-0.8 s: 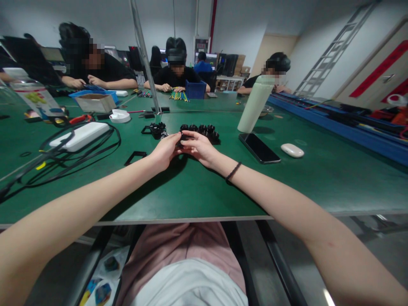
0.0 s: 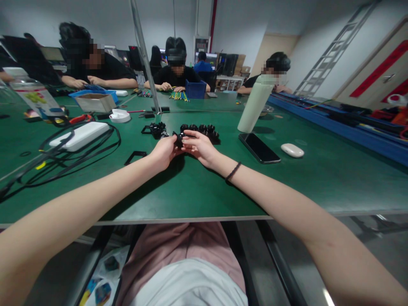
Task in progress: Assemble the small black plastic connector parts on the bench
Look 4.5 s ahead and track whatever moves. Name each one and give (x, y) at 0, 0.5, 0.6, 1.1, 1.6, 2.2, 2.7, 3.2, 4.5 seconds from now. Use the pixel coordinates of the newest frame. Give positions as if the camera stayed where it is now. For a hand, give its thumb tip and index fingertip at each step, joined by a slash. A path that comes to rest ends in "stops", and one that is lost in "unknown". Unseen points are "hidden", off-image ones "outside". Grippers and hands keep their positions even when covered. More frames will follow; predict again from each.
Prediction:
left hand: (176, 137)/(179, 136) (172, 136)/(179, 134) (173, 137)/(179, 134) (174, 137)/(181, 134) (176, 136)/(180, 134) (178, 133)/(181, 134) (176, 131)/(182, 133) (179, 127)/(183, 132) (179, 128)/(183, 131)
right hand: (182, 142)/(184, 132) (183, 142)/(183, 133) (183, 142)/(183, 134) (182, 141)/(184, 134) (183, 138)/(186, 134) (185, 136)/(186, 139) (185, 137)/(185, 139) (188, 135)/(189, 138) (186, 131)/(187, 137)

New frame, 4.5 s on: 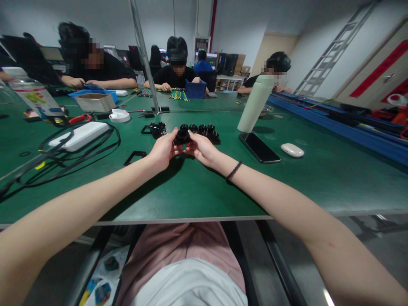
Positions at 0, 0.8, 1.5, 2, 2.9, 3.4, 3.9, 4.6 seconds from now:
left hand: (179, 128)/(183, 131) (176, 133)/(180, 134) (178, 129)/(182, 135) (179, 129)/(178, 136) (178, 118)/(176, 127) (177, 117)/(173, 123) (167, 132)/(169, 128) (162, 139)/(168, 134)
right hand: (186, 131)/(187, 137) (188, 131)/(187, 136) (189, 135)/(188, 136) (190, 133)/(186, 135) (181, 139)/(181, 143) (182, 137)/(183, 142) (186, 139)/(183, 142) (185, 139)/(183, 142)

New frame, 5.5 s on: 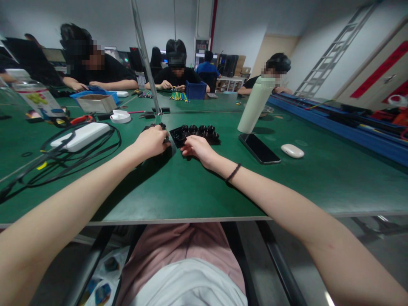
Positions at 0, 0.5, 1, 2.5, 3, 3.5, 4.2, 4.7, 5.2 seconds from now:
black plastic connector housing: (179, 136) (182, 136) (183, 139) (182, 143) (185, 141) (186, 141) (185, 143) (186, 143) (189, 142)
left hand: (168, 144)/(166, 138) (168, 145)/(167, 138) (170, 147)/(167, 139) (169, 147)/(164, 143) (170, 142)/(167, 138) (161, 133)/(161, 131) (148, 148)/(132, 152) (149, 141)/(141, 140) (182, 136)/(181, 141)
right hand: (184, 143)/(184, 143) (184, 144)/(185, 142) (178, 146)/(181, 140) (174, 152)/(176, 139) (175, 149)/(176, 138) (175, 149)/(177, 140) (176, 150)/(177, 141) (174, 152)/(179, 142) (174, 150)/(181, 141)

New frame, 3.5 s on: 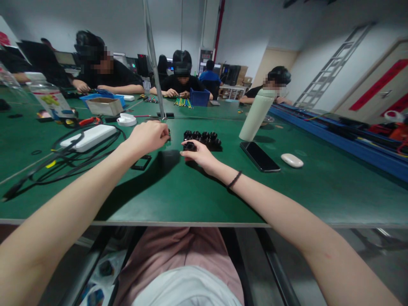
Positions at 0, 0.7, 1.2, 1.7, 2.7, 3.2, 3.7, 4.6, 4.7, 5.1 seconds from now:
left hand: (166, 138)/(166, 136) (153, 151)/(137, 155) (154, 145)/(146, 143) (186, 141)/(184, 146) (189, 139)/(187, 149) (185, 137)/(182, 148) (185, 140)/(184, 145) (185, 142)/(180, 144) (186, 142)/(180, 143) (185, 139)/(182, 147)

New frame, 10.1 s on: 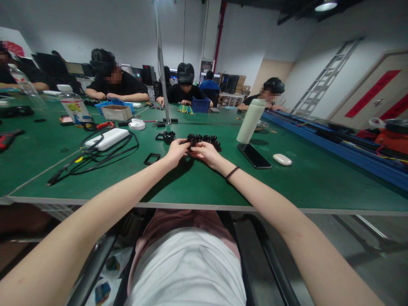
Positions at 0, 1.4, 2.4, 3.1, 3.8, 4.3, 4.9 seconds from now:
right hand: (189, 150)/(194, 146) (191, 144)/(194, 145) stops

